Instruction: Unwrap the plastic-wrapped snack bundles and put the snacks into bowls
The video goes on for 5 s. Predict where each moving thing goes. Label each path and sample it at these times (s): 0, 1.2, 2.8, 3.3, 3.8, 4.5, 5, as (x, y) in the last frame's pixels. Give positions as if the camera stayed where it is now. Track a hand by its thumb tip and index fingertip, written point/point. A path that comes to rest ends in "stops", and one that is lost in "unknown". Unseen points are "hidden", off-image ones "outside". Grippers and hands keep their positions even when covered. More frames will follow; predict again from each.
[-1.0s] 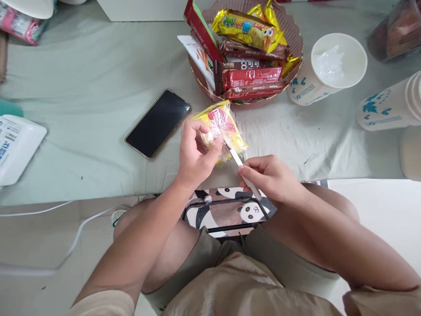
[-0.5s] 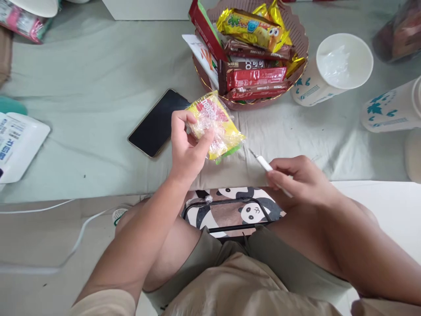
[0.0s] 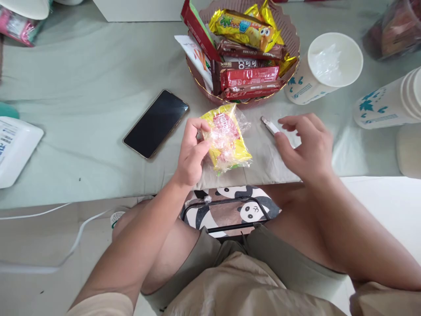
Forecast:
yellow and green snack packet bundle: (226, 138) (221, 148) (236, 150) (231, 149) (266, 129) (234, 46) (222, 50)
clear plastic wrap sheet: (228, 140) (222, 153) (225, 135) (151, 111) (89, 91) stops
left hand: (210, 142)/(208, 135) (200, 120)/(205, 122) unknown
right hand: (275, 135)/(272, 128) (244, 184)/(243, 182) (264, 125)/(224, 140) (236, 143)/(224, 142) (267, 132)/(258, 126) (239, 60)/(233, 12) (247, 16)/(241, 46)

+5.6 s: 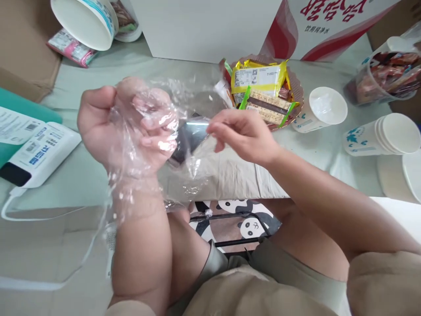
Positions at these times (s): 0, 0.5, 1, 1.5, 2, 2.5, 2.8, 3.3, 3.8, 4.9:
clear plastic wrap sheet: (161, 140) (264, 152) (263, 167) (253, 160) (250, 156) (257, 141) (253, 153) (256, 158) (237, 149) (264, 160)
left hand: (91, 58)/(118, 107) (252, 192)/(240, 146) (203, 138)/(214, 158) (204, 149)/(210, 154) (207, 152)/(212, 145) (204, 145)/(198, 148) (193, 130)/(202, 149) (217, 153)/(206, 132) (203, 146)/(189, 116) (215, 125)/(214, 124)
right hand: (202, 128)/(210, 140) (299, 148)/(293, 160) (315, 144)/(309, 154) (297, 149)/(289, 154) (285, 160)/(282, 143) (285, 166)/(288, 151) (289, 162)/(295, 172) (299, 156)/(302, 173) (286, 166)/(281, 176) (261, 173)/(270, 176)

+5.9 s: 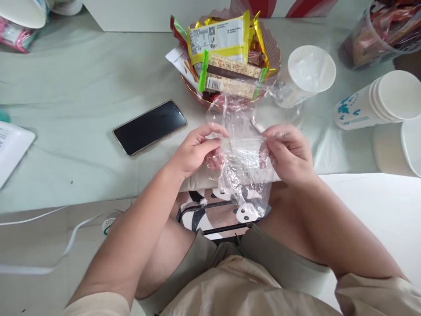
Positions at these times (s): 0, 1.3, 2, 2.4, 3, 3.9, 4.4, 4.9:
clear plastic wrap sheet: (243, 151) (235, 138) (238, 151) (232, 153) (235, 147) (314, 64) (301, 75) (301, 74)
clear plastic tub of snacks: (380, 37) (380, 37) (380, 37) (380, 37) (380, 37) (380, 37) (380, 37) (383, 28)
left hand: (226, 142)/(227, 138) (230, 141)/(222, 130) (213, 129)/(212, 137) (215, 155)/(214, 145) (235, 158)/(238, 135) (231, 124)/(231, 133) (223, 117)/(225, 132) (219, 116)/(224, 131)
right hand: (265, 138)/(258, 137) (235, 150)/(244, 148) (254, 138)/(248, 143) (258, 139)/(256, 130) (237, 158)/(234, 154) (328, 60)/(339, 30) (303, 69)/(294, 78) (393, 46)/(405, 44)

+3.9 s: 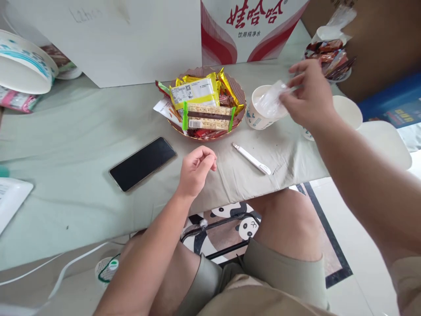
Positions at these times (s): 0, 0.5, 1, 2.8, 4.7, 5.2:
yellow and green snack packet bundle: (201, 105) (201, 105) (201, 105) (201, 105) (201, 105) (356, 49)
brown scalloped bowl of snacks: (204, 104) (204, 104) (204, 104) (204, 104) (299, 90) (309, 76)
clear plastic tub of snacks: (329, 60) (329, 60) (321, 63) (316, 9) stops
left hand: (214, 155)/(215, 162) (207, 150)/(211, 161) (203, 150)/(209, 161) unknown
right hand: (282, 97)/(283, 77) (267, 102)/(263, 107) (331, 76)/(337, 76) unknown

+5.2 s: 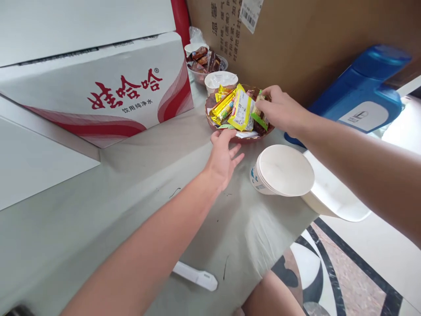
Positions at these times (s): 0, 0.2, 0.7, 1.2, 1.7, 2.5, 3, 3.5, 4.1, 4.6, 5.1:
yellow and green snack packet bundle: (247, 110) (238, 100) (240, 106) stops
brown scalloped bowl of snacks: (239, 114) (231, 107) (239, 106) stops
white paper bowl with blue print: hidden hidden outside outside outside (25, 245) stops
left hand: (234, 130)/(231, 131) (229, 120)/(228, 120) unknown
right hand: (256, 104)/(260, 98) (243, 99)/(247, 91) (186, 222)/(215, 235) outside outside outside outside outside outside outside outside

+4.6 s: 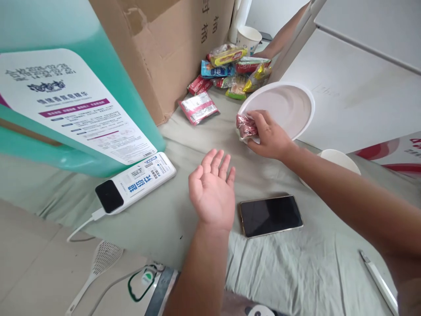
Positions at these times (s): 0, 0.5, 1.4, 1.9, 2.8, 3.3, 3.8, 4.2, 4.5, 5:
white utility knife: (379, 283) (379, 283) (379, 283) (379, 283) (379, 283) (379, 283) (379, 283) (379, 283) (379, 283) (376, 269)
white plastic bowl: (277, 114) (274, 116) (352, 168) (396, 237) (410, 188) stops
plastic-wrapped red and brown snack bundle: (247, 127) (241, 138) hidden outside outside outside outside outside outside outside
left hand: (198, 162)/(214, 147) (196, 161)/(216, 150) (291, 205)/(288, 180) (406, 262)/(381, 232) (418, 289)/(367, 230) outside/(418, 288) (380, 244)/(370, 223) (375, 251)/(364, 231) (399, 306)/(376, 243) (345, 251)/(345, 224)
right hand: (247, 142)/(244, 117) (243, 145)/(240, 129) (333, 243)/(317, 227) outside (419, 276)/(420, 255) outside/(401, 241) outside/(400, 252) (389, 294)/(381, 290) (373, 280)/(373, 287) (378, 274)/(387, 270)

